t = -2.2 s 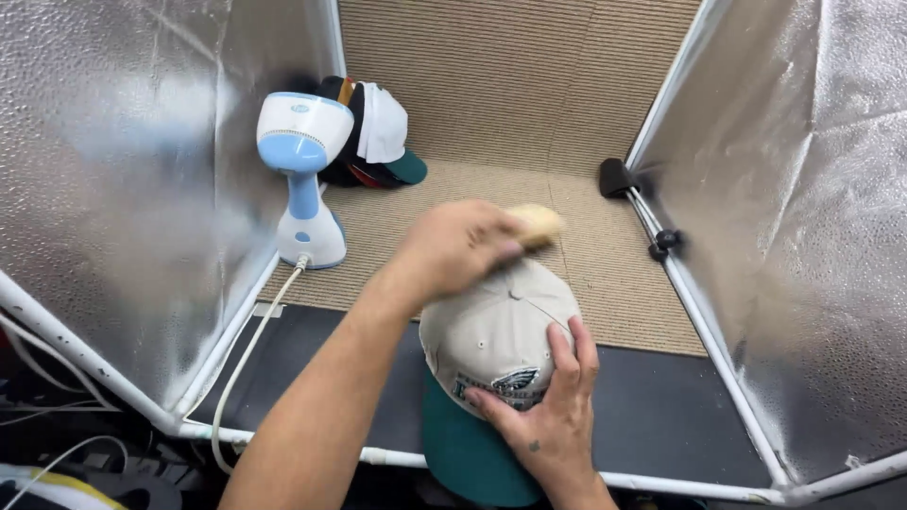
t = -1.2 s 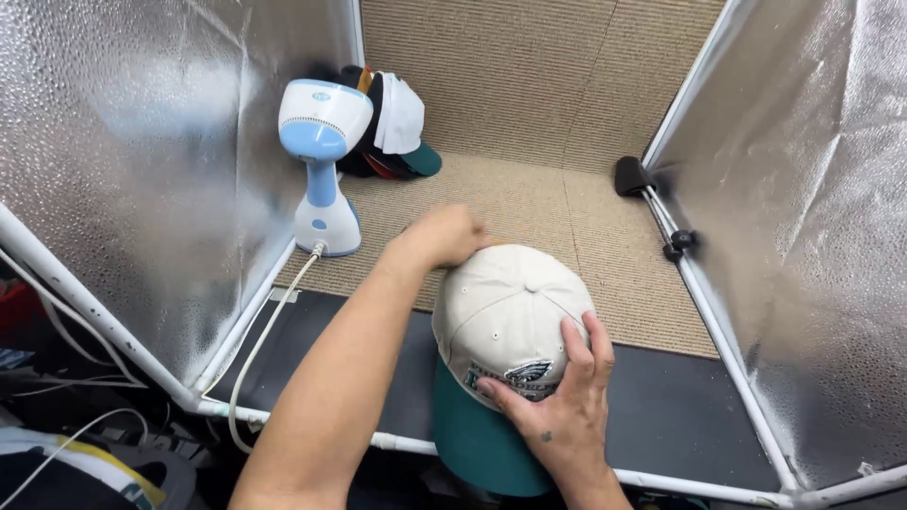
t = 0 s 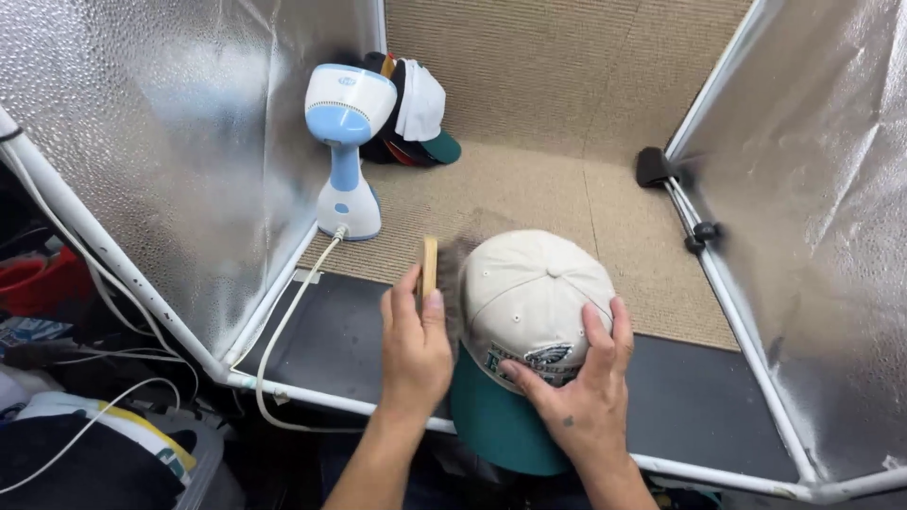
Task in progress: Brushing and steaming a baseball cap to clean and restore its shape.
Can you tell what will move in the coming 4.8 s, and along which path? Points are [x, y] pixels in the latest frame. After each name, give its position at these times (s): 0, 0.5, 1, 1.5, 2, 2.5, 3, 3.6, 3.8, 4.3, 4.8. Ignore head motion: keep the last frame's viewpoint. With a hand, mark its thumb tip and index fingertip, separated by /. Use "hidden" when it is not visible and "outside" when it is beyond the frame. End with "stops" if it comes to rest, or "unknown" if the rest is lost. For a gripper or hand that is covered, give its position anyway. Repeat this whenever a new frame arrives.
wooden bristle brush: [435, 280] [509, 245] [532, 255] [450, 266] [518, 218] [547, 260] [552, 215] [522, 232] [531, 226] [591, 227] [600, 283]
left hand: [435, 298]/[420, 267] [508, 281]/[517, 246] [524, 279]/[533, 252] [444, 276]/[437, 280] [517, 214]/[501, 223] [549, 273]/[545, 256] [535, 316]/[516, 297] [545, 323]/[527, 297] [542, 313]/[519, 290] [528, 304]/[515, 292] [521, 305]/[509, 296]
right hand: [503, 374]/[589, 310] [506, 372]/[590, 309] [506, 371]/[589, 307] [501, 376]/[585, 313] [503, 372]/[584, 308] [522, 302]/[528, 239] [560, 228]/[562, 216] [534, 239]/[527, 223] [544, 234]/[538, 218] [595, 217]/[592, 215] [577, 272]/[575, 285]

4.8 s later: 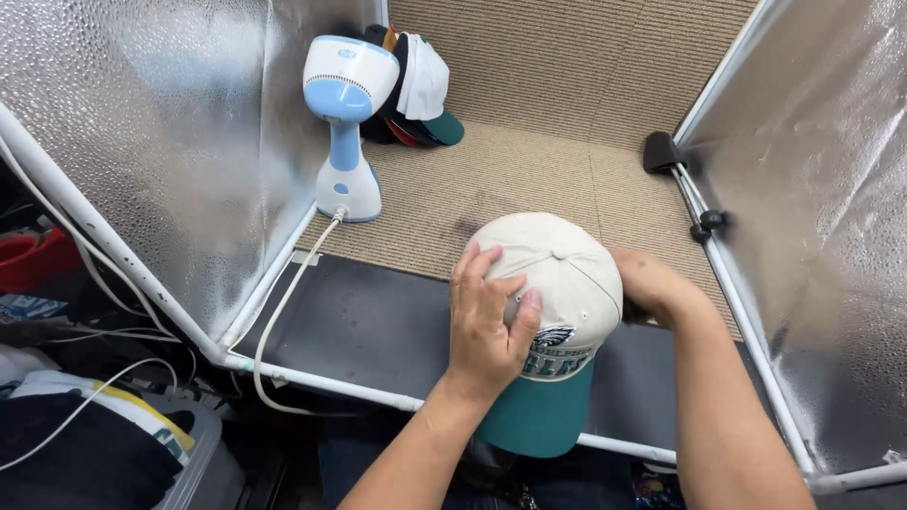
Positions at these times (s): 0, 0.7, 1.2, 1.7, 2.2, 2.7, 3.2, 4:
wooden bristle brush: [614, 273] [623, 345] [535, 241] [617, 232] [612, 336] [552, 320] [492, 385] [653, 345]
left hand: [537, 295]/[523, 286] [541, 302]/[525, 286] [538, 307]/[523, 288] [541, 308]/[523, 286] [543, 299]/[523, 283] [533, 223]/[557, 220] [542, 220]/[550, 215] [548, 223]/[551, 219]
right hand: [589, 261]/[584, 274] [638, 317]/[619, 319] [547, 263]/[544, 233] [639, 229]/[635, 218] [617, 312]/[604, 309] [552, 363]/[563, 322] [507, 408]/[487, 382] [663, 374]/[676, 339]

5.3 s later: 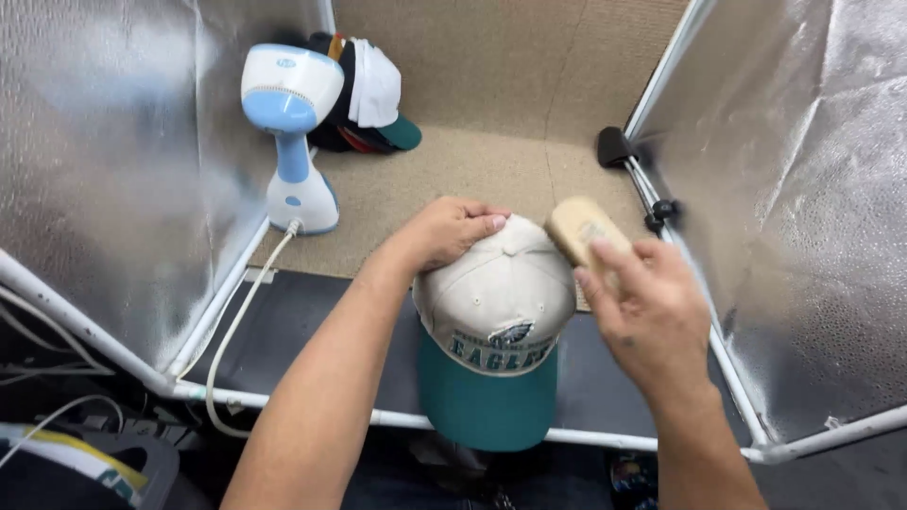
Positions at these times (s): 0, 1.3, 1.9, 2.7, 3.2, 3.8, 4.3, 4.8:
wooden bristle brush: [590, 244] [518, 245] [578, 324] [566, 240] [576, 245] [484, 212] [569, 229] [393, 222]
left hand: [502, 221]/[504, 218] [490, 226]/[495, 215] [481, 250]/[458, 255] [475, 277]/[445, 232] [481, 273]/[449, 230] [482, 234]/[479, 200] [557, 247]/[574, 229] [385, 226]/[375, 196]
right hand: [582, 270]/[596, 245] [531, 277]/[528, 239] [575, 293]/[565, 291] [575, 241]/[580, 227] [585, 237]/[577, 257] [471, 329]/[485, 296] [464, 339]/[481, 303] [503, 347]/[557, 268]

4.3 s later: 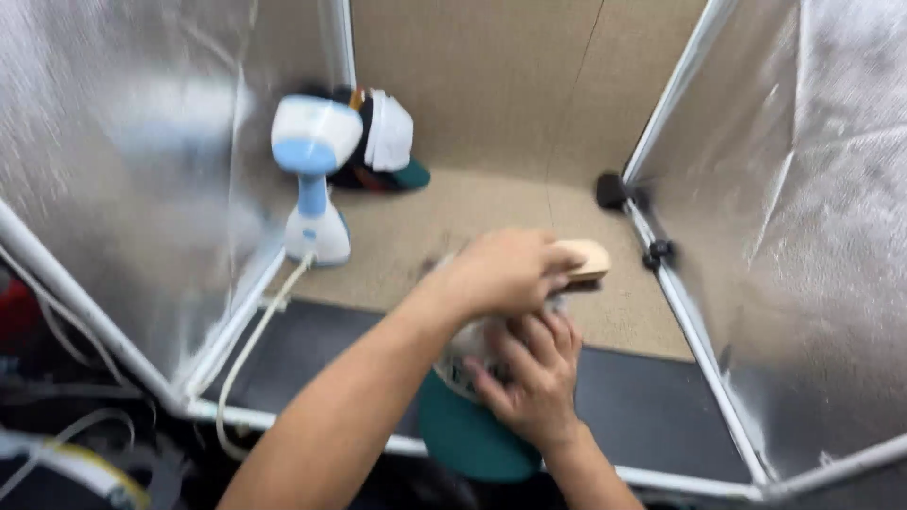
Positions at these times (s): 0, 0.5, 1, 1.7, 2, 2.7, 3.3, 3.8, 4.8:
wooden bristle brush: [570, 264] [407, 253] [413, 306] [539, 264] [416, 313] [429, 306] [367, 347] [365, 349] [458, 400]
beige Eagles cap with teal brim: [490, 357] [488, 357] [495, 354] [489, 350] [491, 355] [497, 347] [495, 339] stops
left hand: [558, 279]/[575, 263] [400, 256]/[391, 229] [426, 301]/[399, 274] [535, 308]/[547, 265] [422, 324]/[405, 297] [436, 332]/[414, 283] [360, 373]/[372, 340] [364, 381]/[373, 347] [437, 436]/[461, 396]
right hand: [470, 364]/[486, 329] [506, 371]/[557, 299] [523, 350]/[576, 291] [512, 342]/[543, 290] [504, 347]/[540, 291] [505, 341]/[540, 284] [498, 280]/[508, 249] [496, 282]/[504, 255] [497, 281]/[504, 255]

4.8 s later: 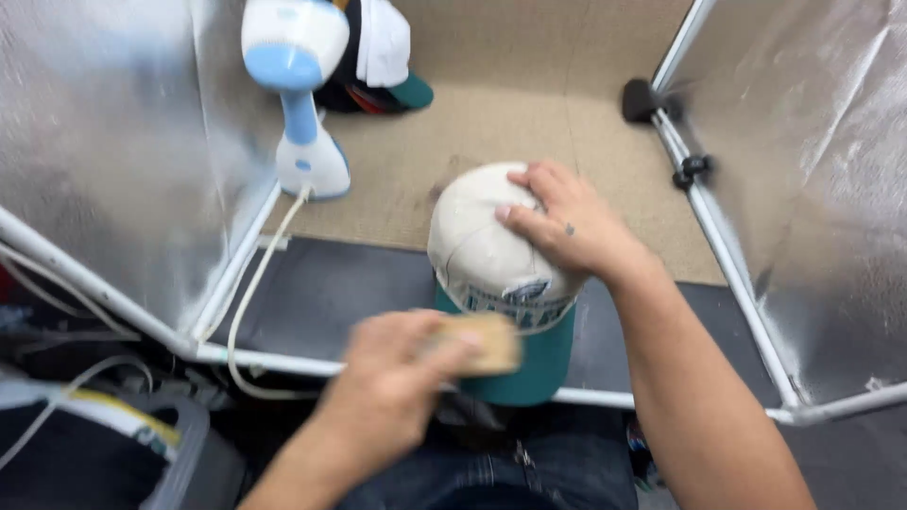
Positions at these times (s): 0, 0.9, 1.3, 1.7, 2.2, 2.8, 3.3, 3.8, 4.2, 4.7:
wooden bristle brush: [468, 344] [403, 291] [455, 334] [460, 342] [499, 387] [486, 376] [555, 379] [542, 388] [569, 371] [570, 364]
left hand: [445, 381]/[471, 341] [381, 314]/[416, 275] [436, 355]/[476, 325] [450, 379]/[457, 331] [494, 419]/[504, 375] [454, 365]/[468, 355] [457, 368]/[469, 369] [457, 361]/[467, 364] [451, 359]/[467, 352] [448, 360]/[463, 352]
right hand: [509, 210]/[517, 180] [506, 206]/[517, 174] [504, 206]/[515, 173] [506, 281]/[519, 231] [511, 424]/[509, 370] [494, 406]/[494, 350] [555, 418]/[568, 343] [541, 431]/[543, 354] [578, 389]/[566, 341] [571, 383]/[574, 339]

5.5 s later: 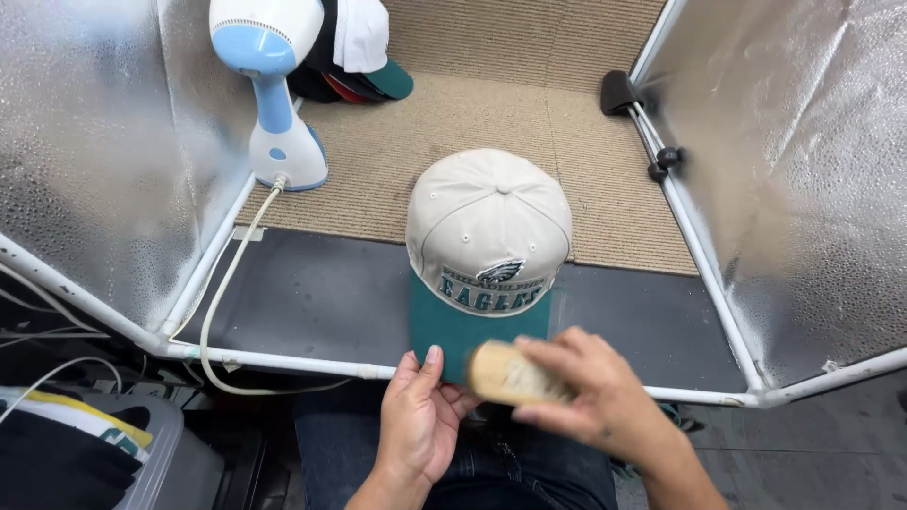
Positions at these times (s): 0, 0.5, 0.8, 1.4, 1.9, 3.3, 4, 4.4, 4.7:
wooden bristle brush: [517, 375] [579, 331] [553, 348] [560, 339] [436, 319] [575, 221] [490, 221] [568, 214] [578, 204]
left hand: [432, 353]/[446, 348] [430, 357]/[448, 349] [430, 354]/[446, 347] [434, 355]/[450, 347] [436, 366]/[448, 364] [436, 366]/[446, 359] [439, 365]/[451, 362] [438, 363]/[446, 356] [451, 351]/[443, 323]
right hand: [517, 415]/[517, 341] [576, 356]/[588, 307] [548, 380]/[563, 322] [555, 371]/[574, 308] [447, 349]/[432, 290] [584, 227]/[604, 186] [495, 253]/[500, 198] [578, 199]/[559, 219] [603, 188]/[568, 189]

